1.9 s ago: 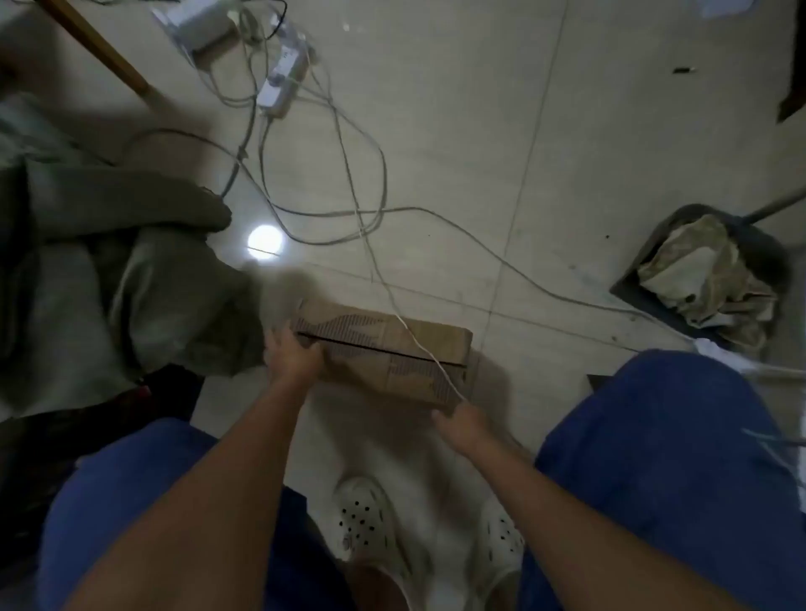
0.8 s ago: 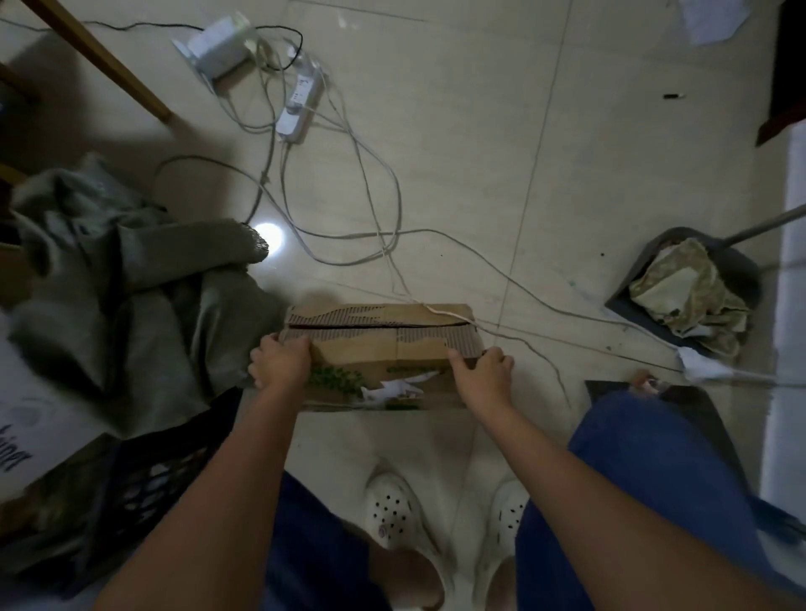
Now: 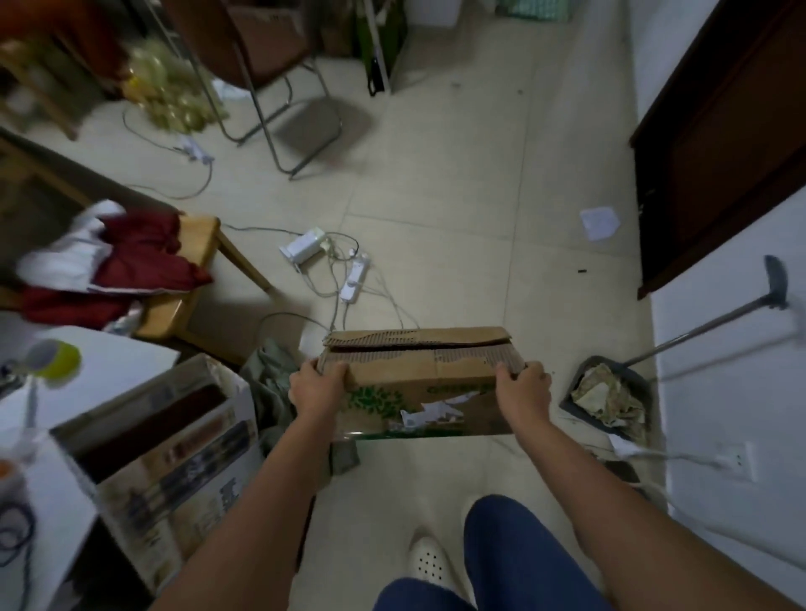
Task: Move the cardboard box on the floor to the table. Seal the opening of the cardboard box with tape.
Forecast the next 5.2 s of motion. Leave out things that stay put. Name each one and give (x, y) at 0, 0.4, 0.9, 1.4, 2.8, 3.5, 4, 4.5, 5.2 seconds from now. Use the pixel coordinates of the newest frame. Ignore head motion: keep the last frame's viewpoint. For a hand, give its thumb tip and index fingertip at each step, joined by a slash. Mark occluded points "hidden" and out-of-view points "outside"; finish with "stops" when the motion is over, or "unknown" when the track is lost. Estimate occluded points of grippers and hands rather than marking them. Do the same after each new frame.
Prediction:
long cardboard box with torn surface and green print: (419, 382) (413, 262) (415, 149) (368, 71) outside outside outside outside outside
left hand: (342, 362)/(324, 361) (337, 238)/(322, 241) (342, 127)/(326, 136) (309, 53)/(301, 61) outside outside outside outside outside
right hand: (504, 360)/(523, 366) (501, 241)/(518, 251) (494, 121)/(511, 136) (432, 42)/(449, 59) outside outside outside outside outside

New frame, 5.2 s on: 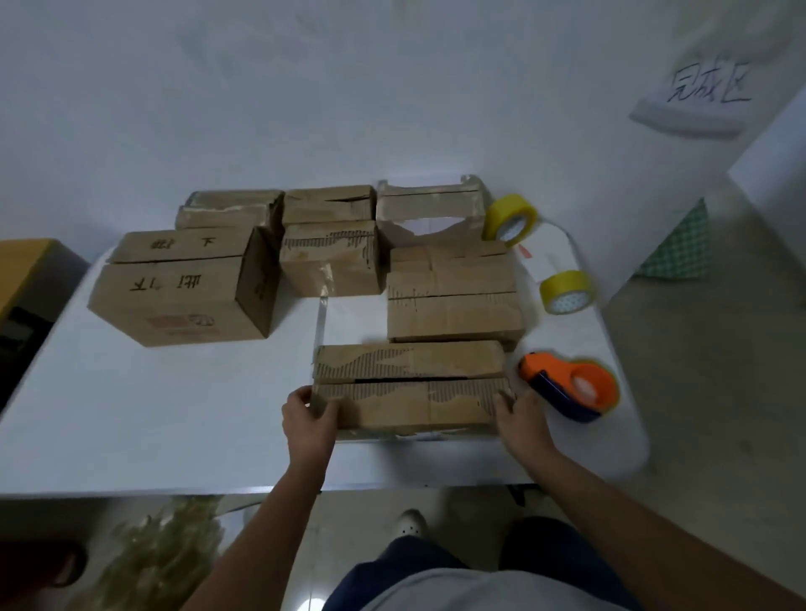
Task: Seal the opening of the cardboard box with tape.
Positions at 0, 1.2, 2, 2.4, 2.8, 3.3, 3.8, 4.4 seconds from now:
orange and blue tape dispenser: (569, 384) (563, 358) (397, 350) (404, 356) (401, 363) (411, 367) stops
left hand: (335, 400)/(312, 388) (386, 382)/(382, 369) (332, 350)/(350, 339) (318, 340)/(334, 346) (308, 359)/(316, 365) (270, 371)/(279, 382) (287, 375)/(295, 386) (317, 388)/(314, 404)
right hand: (498, 395)/(508, 398) (575, 359)/(577, 365) (403, 325)/(404, 339) (404, 328)/(408, 341) (383, 346)/(404, 352) (385, 352)/(416, 351) stops

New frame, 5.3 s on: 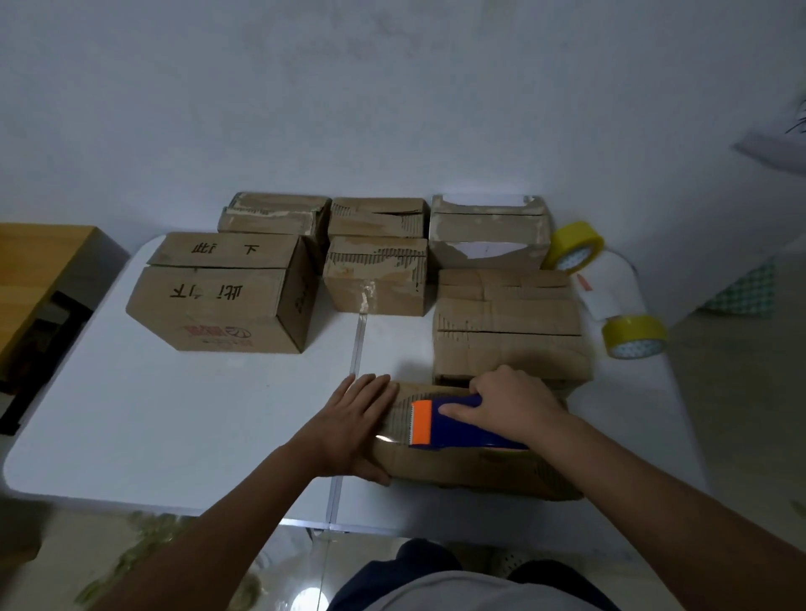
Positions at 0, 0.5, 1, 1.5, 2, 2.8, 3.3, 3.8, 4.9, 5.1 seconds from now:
long cardboard box with torn surface and green print: (471, 450) (449, 442) (404, 433) (396, 431) (391, 429) (377, 421) (354, 415) (358, 412) (353, 408) (363, 400)
orange and blue tape dispenser: (463, 425) (495, 435) (460, 437) (461, 436) (499, 450) (524, 459) (483, 457) (530, 466) (503, 454) (537, 455)
left hand: (393, 480)/(395, 382) (372, 474)/(381, 379) (324, 455)/(341, 365) (375, 415)/(360, 369) (359, 423)/(357, 377) (390, 403)/(375, 364) (412, 436)/(405, 392) (414, 429)/(400, 385) (447, 432)/(430, 389) (449, 453)/(441, 403)
right hand: (438, 404)/(473, 406) (462, 409)/(504, 418) (429, 410)/(471, 414) (432, 413)/(476, 415) (473, 422)/(516, 438) (500, 431)/(536, 447) (469, 433)/(501, 451) (516, 442)/(542, 457) (474, 420)/(494, 422) (524, 424)/(538, 425)

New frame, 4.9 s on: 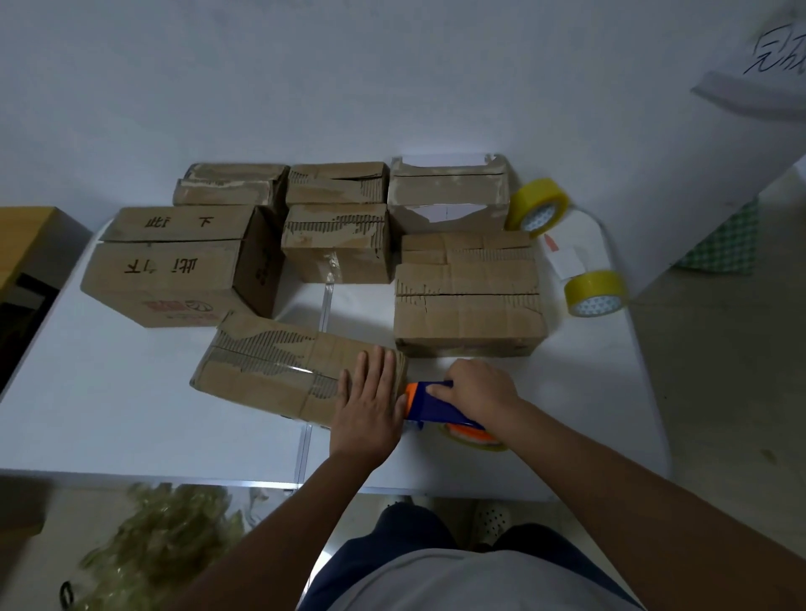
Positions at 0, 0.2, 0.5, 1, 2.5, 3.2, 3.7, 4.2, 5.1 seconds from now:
long cardboard box with torn surface and green print: (300, 372) (311, 362) (334, 339) (330, 344) (318, 347) stops
orange and blue tape dispenser: (453, 411) (489, 410) (482, 396) (475, 411) (443, 400) (415, 416) (426, 411) (433, 417) (428, 390)
left hand: (402, 393)/(385, 352) (404, 413)/(396, 365) (380, 429)/(387, 378) (341, 443)/(345, 384) (374, 357)/(391, 379) (344, 392)/(358, 398) (281, 417)/(291, 424) (246, 436)/(252, 440) (277, 436)/(262, 450)
right hand: (427, 380)/(449, 382) (478, 382)/(494, 383) (479, 411)/(476, 382) (364, 443)/(345, 444) (464, 381)/(455, 386) (412, 400)/(418, 389) (406, 385)/(437, 391) (412, 398)/(443, 393) (401, 373)/(443, 366)

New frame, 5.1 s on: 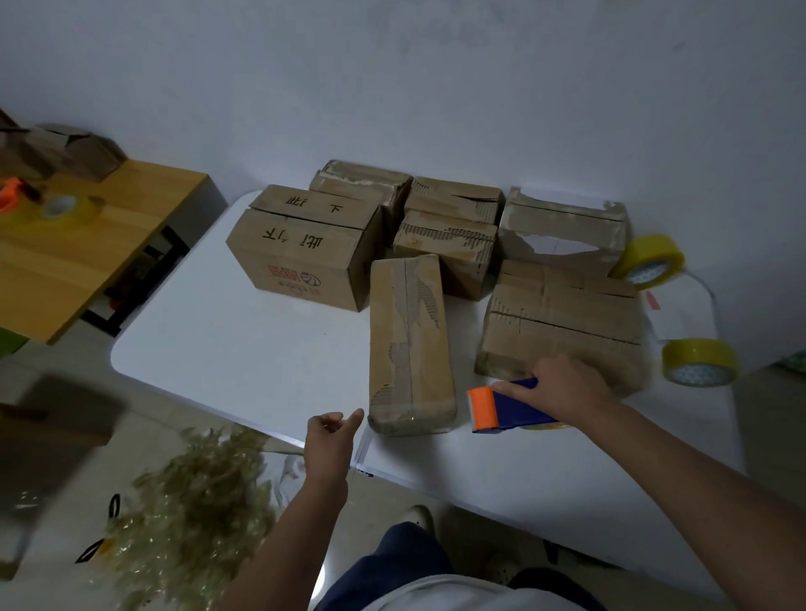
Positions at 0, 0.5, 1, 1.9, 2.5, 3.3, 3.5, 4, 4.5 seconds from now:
long cardboard box with torn surface and green print: (411, 344) (411, 344) (411, 344) (403, 340) (402, 336) (393, 342) (389, 341) (391, 341) (396, 340)
orange and blue tape dispenser: (516, 406) (482, 430) (479, 433) (487, 438) (515, 447) (489, 438) (510, 428) (539, 425) (539, 425)
left hand: (361, 410)/(343, 418) (339, 398)/(313, 399) (318, 387)/(322, 397) (419, 404)/(432, 372) (418, 404)/(431, 373) (436, 410)/(435, 399) (437, 413)/(435, 396) (439, 411)/(436, 396) (417, 401)/(427, 373)
right hand: (492, 383)/(531, 388) (461, 402)/(499, 417) (462, 408)/(500, 426) (474, 411)/(506, 435) (502, 420)/(532, 438) (488, 418)/(511, 416) (505, 403)/(525, 419) (494, 411)/(495, 399) (466, 419)/(460, 421)

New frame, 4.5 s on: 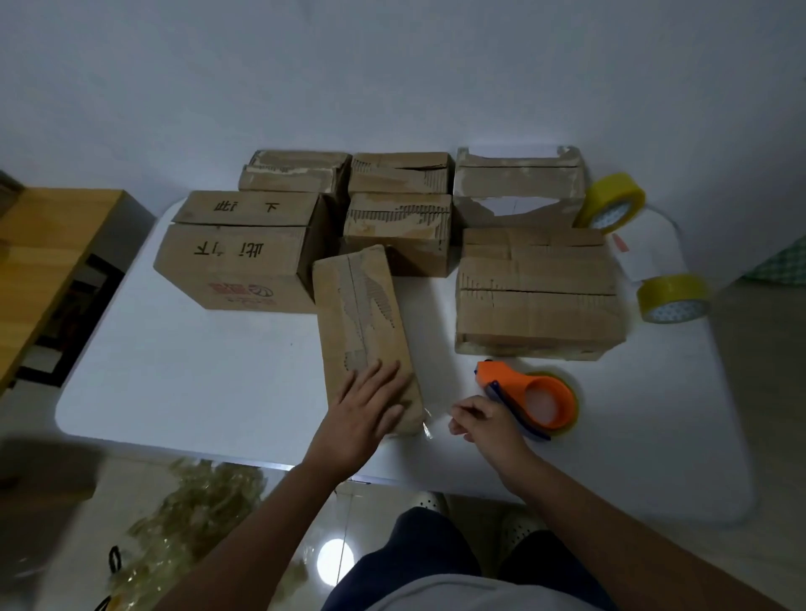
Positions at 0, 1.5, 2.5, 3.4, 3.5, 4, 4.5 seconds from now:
left hand: (399, 405)/(404, 371) (393, 450)/(399, 379) (375, 387)/(373, 355) (310, 449)/(313, 449) (307, 448)/(311, 448) (332, 426)/(335, 423) (321, 423)/(326, 415)
right hand: (454, 410)/(449, 413) (418, 394)/(423, 389) (441, 417)/(426, 398) (354, 444)/(340, 389) (352, 444)/(337, 389) (351, 438)/(334, 384) (348, 436)/(332, 383)

